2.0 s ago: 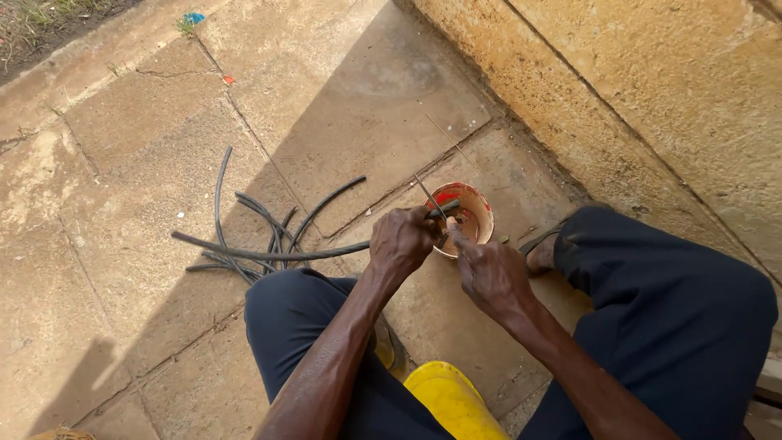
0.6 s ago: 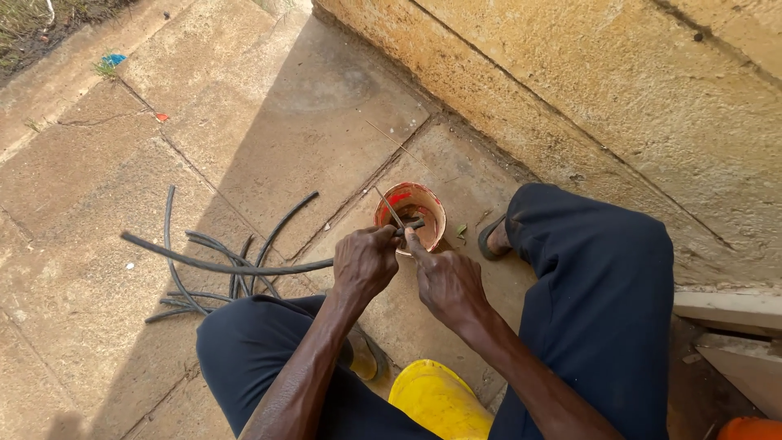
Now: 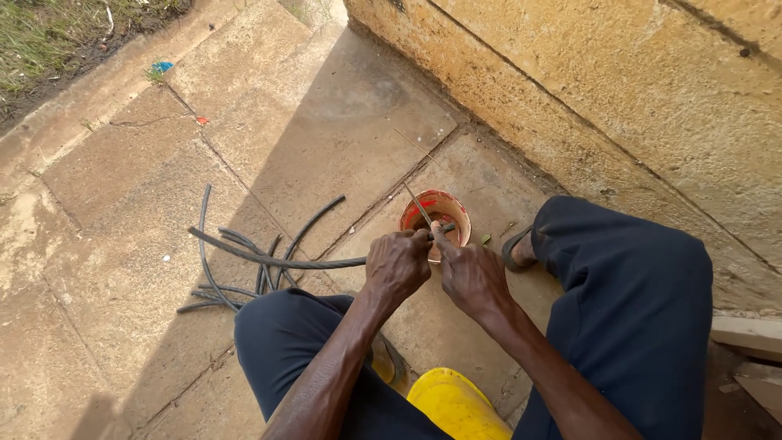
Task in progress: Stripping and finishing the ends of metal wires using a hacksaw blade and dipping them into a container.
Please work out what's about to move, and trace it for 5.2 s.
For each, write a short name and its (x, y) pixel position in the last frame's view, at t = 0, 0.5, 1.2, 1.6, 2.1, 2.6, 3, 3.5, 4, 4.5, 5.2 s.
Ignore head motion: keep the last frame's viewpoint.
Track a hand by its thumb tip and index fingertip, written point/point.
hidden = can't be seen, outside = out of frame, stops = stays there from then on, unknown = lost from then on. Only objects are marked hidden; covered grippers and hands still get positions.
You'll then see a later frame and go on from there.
black insulated cable length: (318, 265) (325, 268) (325, 271) (322, 269) (329, 264) (310, 259) (313, 267) (324, 272) (319, 264) (323, 272) (340, 279)
left hand: (429, 244)/(420, 248) (427, 243)/(418, 248) (419, 243)/(419, 241) (400, 245)/(400, 234) (401, 241)/(399, 233) (407, 241)/(407, 232) (418, 243)/(418, 249) (420, 235)/(417, 243) (427, 246)/(427, 248) (421, 237)/(417, 244) (411, 236)/(415, 241)
right hand: (449, 256)/(434, 231) (456, 268)/(439, 240) (442, 267)/(425, 234) (430, 284)/(425, 246) (432, 271)/(432, 236) (438, 281)/(426, 270) (441, 268)/(425, 238) (451, 280)/(434, 250) (446, 251)/(428, 228) (450, 273)/(435, 243) (437, 270)/(422, 236)

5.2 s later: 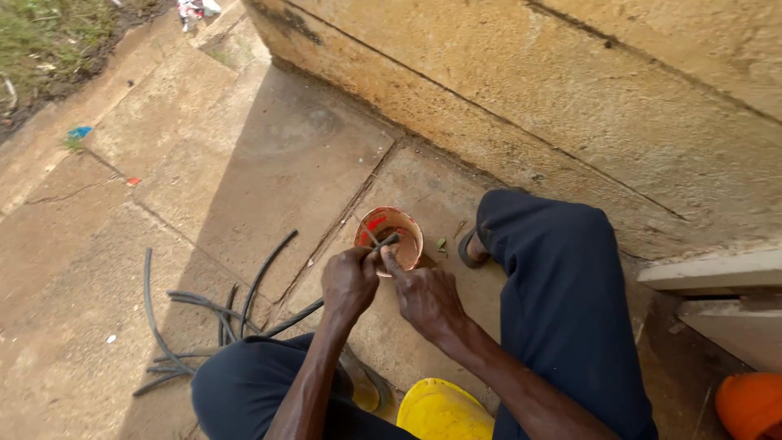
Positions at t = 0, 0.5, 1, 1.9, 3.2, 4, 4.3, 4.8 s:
hacksaw blade: (378, 244) hidden hidden (393, 248) (420, 261) (463, 205) (406, 185) (410, 210)
black insulated cable length: (305, 312) (308, 269) (310, 236) (313, 297) (322, 295) (320, 276) (323, 269) (342, 272)

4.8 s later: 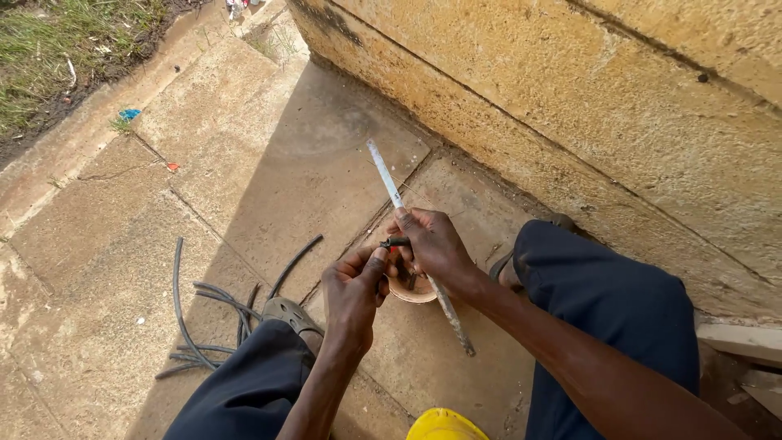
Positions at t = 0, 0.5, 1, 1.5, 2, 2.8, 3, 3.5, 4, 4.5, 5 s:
hacksaw blade: (419, 244) (395, 240) (390, 241) (393, 227) (393, 237) (405, 230) (386, 233) (423, 236) (388, 235) (396, 231) (415, 247)
black insulated cable length: (336, 312) (370, 326) (340, 314) (347, 301) (361, 308) (359, 309) (356, 303) (333, 312) (363, 317) (372, 313) (348, 302)
left hand: (378, 249)/(387, 251) (377, 243)/(379, 244) (362, 237)/(365, 228) (359, 233)/(361, 227) (379, 238)/(375, 231) (355, 234)/(360, 232) (373, 237)/(375, 233) (310, 228)/(319, 232) (372, 236)/(378, 235) (383, 238)/(386, 235) (320, 227)/(328, 226)
right hand: (400, 208)/(393, 234) (398, 247)/(405, 257) (411, 251)/(402, 245) (420, 244)/(401, 235) (416, 248)/(399, 239) (411, 233)/(404, 230) (393, 240)/(390, 238) (437, 244)/(429, 238) (397, 242)/(390, 235) (401, 240)/(394, 236) (417, 251)/(414, 248)

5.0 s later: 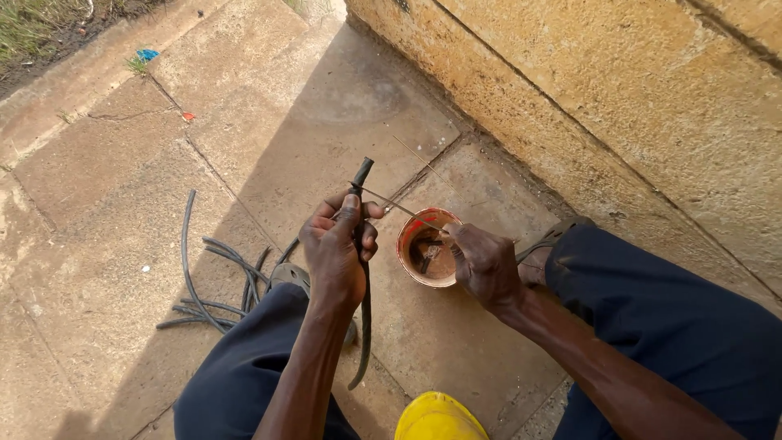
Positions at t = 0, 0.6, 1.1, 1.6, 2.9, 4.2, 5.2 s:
hacksaw blade: (440, 230) (411, 209) (429, 223) (430, 217) (442, 181) (421, 235) (448, 197)
black insulated cable length: (365, 279) (383, 280) (371, 277) (371, 275) (393, 296) (386, 299) (400, 297)
left hand: (346, 196)/(353, 196) (404, 214)/(410, 208) (364, 202)/(376, 195) (379, 206)/(388, 195) (403, 210)/(412, 210) (363, 200)/(375, 207) (400, 209)/(414, 208)
right hand: (442, 235)/(438, 231) (420, 216)/(416, 212) (433, 229)/(430, 226) (432, 221)/(429, 218) (424, 185)/(422, 210) (427, 236)/(427, 243) (444, 198)/(445, 220)

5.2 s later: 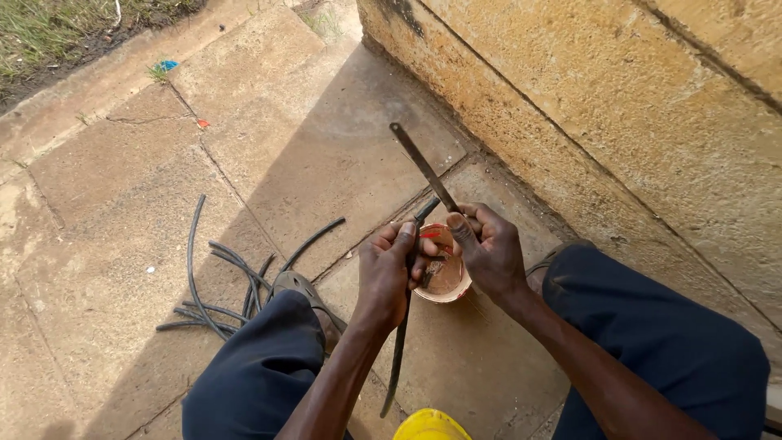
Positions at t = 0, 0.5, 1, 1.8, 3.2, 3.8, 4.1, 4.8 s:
hacksaw blade: (455, 213) (454, 211) (462, 228) (426, 218) (423, 238) (432, 245) (461, 237) (450, 215)
black insulated cable length: (404, 308) (403, 325) (371, 323) (406, 333) (391, 326) (375, 300) (381, 299) (398, 328)
left hand: (407, 222)/(421, 222) (423, 234)/(430, 238) (440, 241)/(435, 239) (417, 239)/(427, 253) (413, 239)/(427, 238) (381, 220)/(389, 208) (401, 231)/(405, 223) (425, 232)/(432, 253)
right hand: (451, 213)/(451, 234) (439, 215)/(438, 233) (430, 218)/(440, 239) (421, 224)/(412, 213) (423, 243)/(428, 246) (435, 249)/(440, 259) (451, 235)/(443, 258) (428, 213)/(433, 247)

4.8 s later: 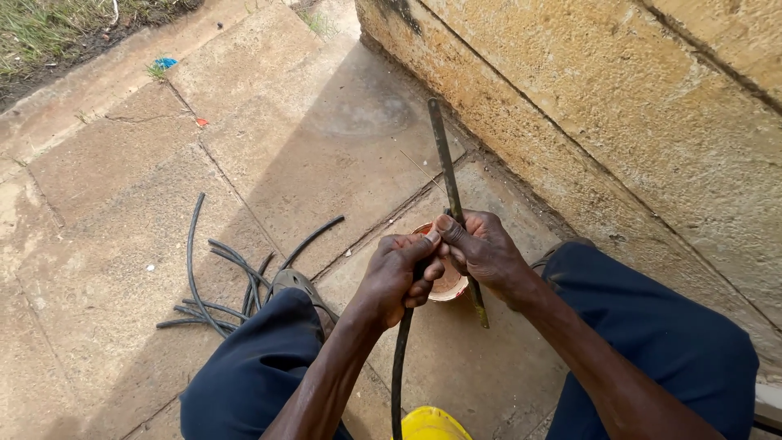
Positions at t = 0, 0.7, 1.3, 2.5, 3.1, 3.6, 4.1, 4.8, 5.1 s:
hacksaw blade: (458, 215) (450, 240) (462, 232) (497, 278) (477, 368) (462, 361) (478, 358) (468, 330) (459, 330)
black insulated cable length: (403, 328) (405, 325) (406, 323) (403, 310) outside outside (309, 432) (311, 374) (296, 380)
left hand: (432, 232)/(439, 253) (439, 234)/(436, 268) (400, 225)/(414, 222) (449, 249)/(448, 232) (361, 337)/(361, 326) (428, 366)/(427, 349) (444, 355)/(435, 347) (452, 344)/(446, 350) (455, 348)/(445, 352)
right hand: (436, 213)/(440, 247) (429, 215)/(431, 246) (441, 223)/(445, 242) (491, 257)/(475, 244) (475, 361)/(455, 334) (477, 396)/(464, 345) (498, 405)/(489, 356) (493, 390)/(480, 344) (482, 368)/(470, 327)

